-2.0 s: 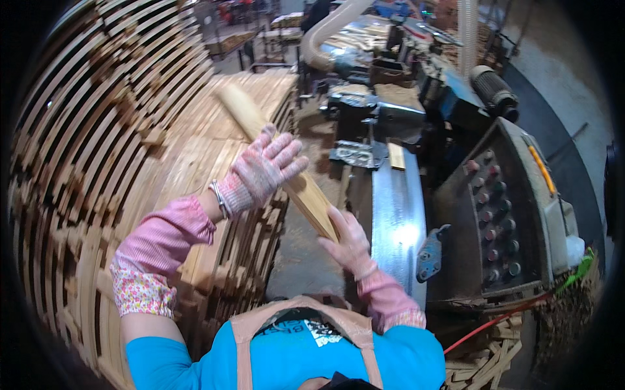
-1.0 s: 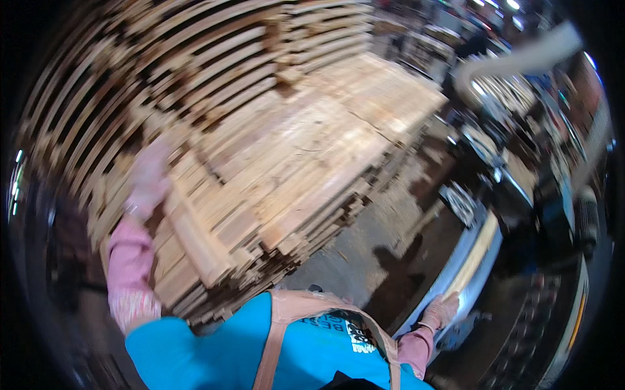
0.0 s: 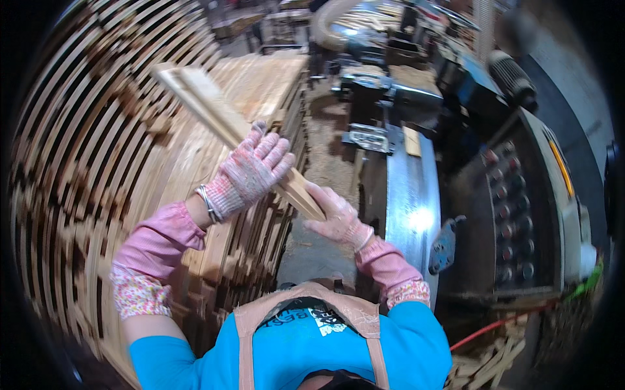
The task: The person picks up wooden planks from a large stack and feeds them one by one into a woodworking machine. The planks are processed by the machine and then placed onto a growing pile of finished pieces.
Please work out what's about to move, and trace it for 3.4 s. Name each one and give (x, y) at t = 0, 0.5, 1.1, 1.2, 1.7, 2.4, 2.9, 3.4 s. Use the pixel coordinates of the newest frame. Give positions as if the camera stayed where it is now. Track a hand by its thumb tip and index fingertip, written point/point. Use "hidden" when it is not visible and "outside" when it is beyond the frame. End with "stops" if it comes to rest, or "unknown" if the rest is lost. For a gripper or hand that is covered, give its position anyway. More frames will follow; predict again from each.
wooden plank: (239, 141) (427, 178) (417, 186) (416, 202) (417, 159) hidden hidden hidden
wooden plank: hidden hidden hidden (95, 265) (110, 264) (390, 197) (416, 123) (418, 196)
left hand: (274, 173)/(288, 156) (268, 184)/(285, 169) (102, 269)/(91, 250) (99, 294)/(84, 275) (108, 275)/(96, 255) (309, 201)/(329, 188) (187, 187)/(189, 163) (101, 278)/(89, 274)
right hand: (307, 227)/(310, 186) (409, 239)/(425, 229) (412, 233)/(426, 223) (408, 251)/(421, 245) (412, 174)/(417, 170) (375, 269)/(398, 252) (412, 170)/(424, 169) (410, 257)/(424, 249)

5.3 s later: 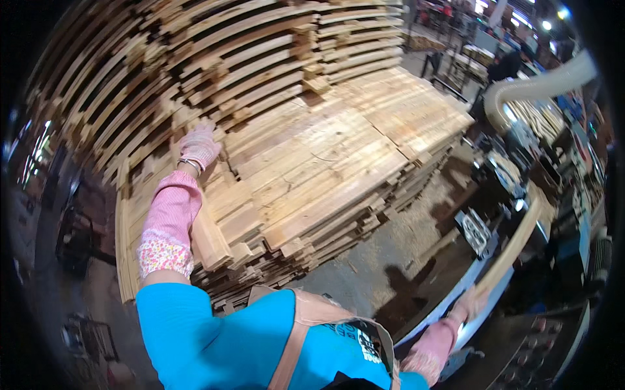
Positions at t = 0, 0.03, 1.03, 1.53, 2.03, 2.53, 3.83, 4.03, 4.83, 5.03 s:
wooden plank: (511, 251) (508, 257) (496, 269) hidden hidden hidden hidden hidden hidden hidden
wooden plank: (205, 219) (205, 219) (177, 190) (394, 166) (462, 321) (517, 258) (497, 266) (501, 269) hidden hidden
wooden plank: (125, 244) (125, 244) (125, 244) hidden hidden hidden (121, 219) (132, 241) (446, 237) (447, 332)
left hand: (216, 143)/(211, 125) (210, 146)/(202, 131) (180, 227)/(176, 199) (403, 244)/(430, 248) (355, 220)/(383, 217) (198, 147)/(193, 129) (131, 230)/(121, 229) (140, 254)/(128, 247) (343, 229)/(385, 223) (328, 228)/(362, 217)
right hand: (473, 286)/(487, 286) (469, 293)/(484, 293) (483, 260)/(489, 257) (414, 291)/(436, 279) (394, 363)/(412, 372) (468, 298)/(485, 305) (476, 279)/(485, 280) (480, 281)/(491, 280) (398, 314)/(428, 307) (394, 358)/(416, 363)

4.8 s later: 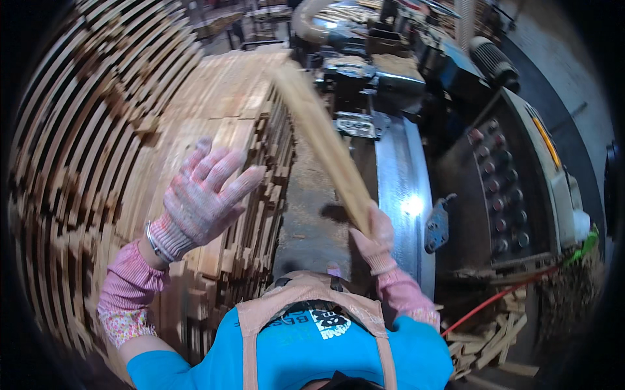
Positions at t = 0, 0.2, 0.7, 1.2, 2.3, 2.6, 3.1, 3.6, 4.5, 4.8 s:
wooden plank: (324, 146) (405, 210) (395, 111) (399, 178) hidden hidden hidden hidden hidden hidden
wooden plank: hidden hidden hidden (159, 325) (402, 208) (406, 129) (401, 178) (399, 144) hidden hidden
wooden plank: hidden hidden hidden hidden hidden hidden (153, 298) (158, 265) (423, 166) (405, 111)
left hand: (235, 208)/(254, 174) (229, 220)/(242, 188) (194, 271)/(179, 239) (188, 357)/(156, 324) (345, 200)/(341, 169) (314, 222)/(314, 187) (168, 327)/(146, 303) (162, 296)/(151, 268) (260, 216)/(275, 192) (231, 237)/(237, 211)
right hand: (352, 232)/(368, 207) (391, 264)/(411, 251) (392, 162)/(407, 153) (399, 226)/(412, 215) (386, 262)/(404, 248) (398, 181)/(412, 171) (396, 241)/(409, 230) (396, 177)/(400, 170) (400, 223)/(418, 213) (398, 158)/(412, 148)

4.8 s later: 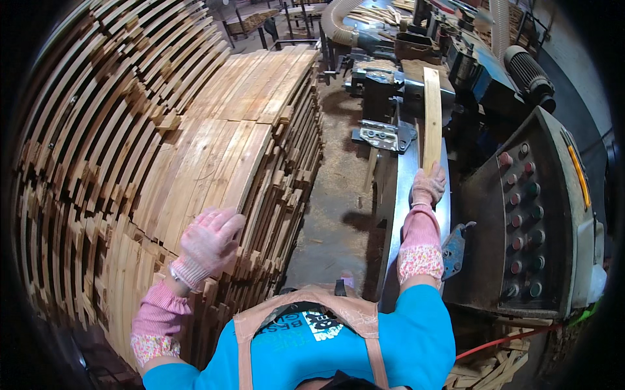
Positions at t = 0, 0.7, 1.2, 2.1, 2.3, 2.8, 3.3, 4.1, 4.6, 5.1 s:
wooden plank: (432, 122) (424, 165) (406, 150) hidden hidden hidden hidden hidden hidden hidden
wooden plank: hidden (140, 308) (187, 200) (434, 124) (434, 176) (438, 133) (423, 198) (417, 134) hidden hidden
wooden plank: hidden hidden hidden (124, 279) (124, 279) (126, 296) (129, 294) (160, 219) (413, 221) (437, 130)
left hand: (232, 245)/(239, 220) (151, 334)/(130, 314) (229, 199)/(240, 182) (166, 250)/(156, 226) (127, 291)/(113, 283) (131, 307)/(116, 304) (142, 321)/(122, 305) (165, 219)/(163, 201) (302, 208)/(323, 183) (217, 218)/(214, 194)
right hand: (422, 172)/(437, 163) (421, 212)/(427, 203) (291, 231)/(282, 187) (427, 166)/(444, 161) (423, 226)/(440, 219) (430, 173)/(443, 169) (412, 241)/(423, 235) (332, 178)/(331, 154) (391, 285)/(411, 274) (430, 183)/(441, 179)

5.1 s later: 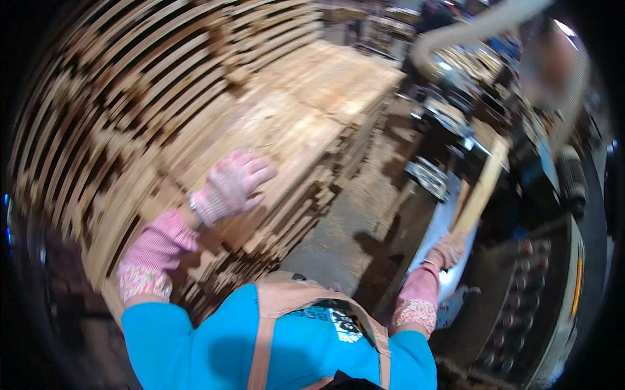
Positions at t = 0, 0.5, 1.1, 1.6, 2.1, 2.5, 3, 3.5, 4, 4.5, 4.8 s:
wooden plank: (478, 193) (439, 263) (461, 214) (461, 214) hidden hidden hidden hidden hidden hidden hidden
wooden plank: (119, 214) (122, 218) (192, 164) (434, 247) (477, 186) (444, 253) (458, 214) (471, 198) hidden hidden hidden
wooden plank: hidden hidden hidden hidden (118, 203) (121, 209) (150, 190) (397, 170) (478, 207) (448, 213) (440, 239)
left hand: (262, 194)/(271, 170) (121, 250)/(107, 230) (191, 162)/(198, 145) (337, 192)/(364, 179) (209, 168)/(215, 144) (120, 218)/(118, 196) (160, 191)/(164, 165) (363, 200)/(385, 195) (264, 172)/(275, 142) (105, 216)/(114, 215) (106, 205)/(107, 197)
right hand: (453, 238)/(463, 238) (403, 311)/(421, 309) (428, 217)/(433, 210) (387, 302)/(414, 295) (451, 227)/(465, 228) (423, 293)/(439, 291) (444, 232)/(453, 226) (366, 261)/(395, 240) (444, 259)/(459, 256) (426, 270)/(445, 263) (413, 297)/(423, 294)

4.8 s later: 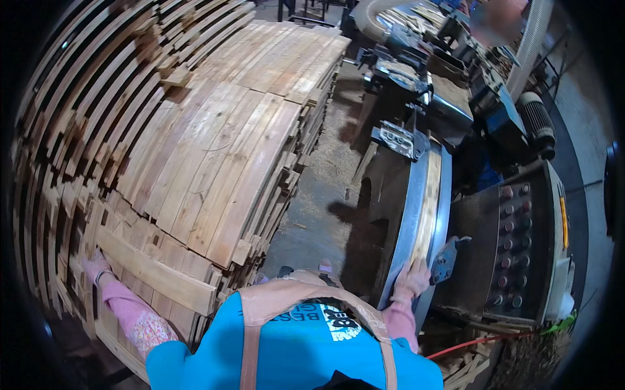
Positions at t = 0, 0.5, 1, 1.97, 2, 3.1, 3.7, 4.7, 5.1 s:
wooden plank: (428, 207) (439, 171) (440, 152) hidden hidden hidden hidden hidden hidden
wooden plank: (90, 261) (104, 269) (105, 258) (425, 230) (427, 234) (432, 209) (438, 169) hidden hidden
wooden plank: (154, 273) (154, 273) (154, 273) (154, 273) (154, 273) (154, 273) (132, 290) (135, 212) (150, 237)
left hand: (87, 246)/(85, 237) (114, 257)/(115, 249) (110, 271)/(97, 257) (302, 205)/(325, 184) (295, 204)/(317, 182) (122, 236)/(118, 238) (126, 256)/(123, 238) (156, 202)/(155, 182) (167, 218)/(166, 196)
right hand: (408, 265)/(418, 260) (427, 188)/(432, 185) (285, 215)/(281, 206) (389, 274)/(410, 263) (394, 280)/(413, 270) (410, 261)/(423, 257) (363, 155)/(366, 142) (217, 191)/(186, 172) (243, 223)/(209, 198)

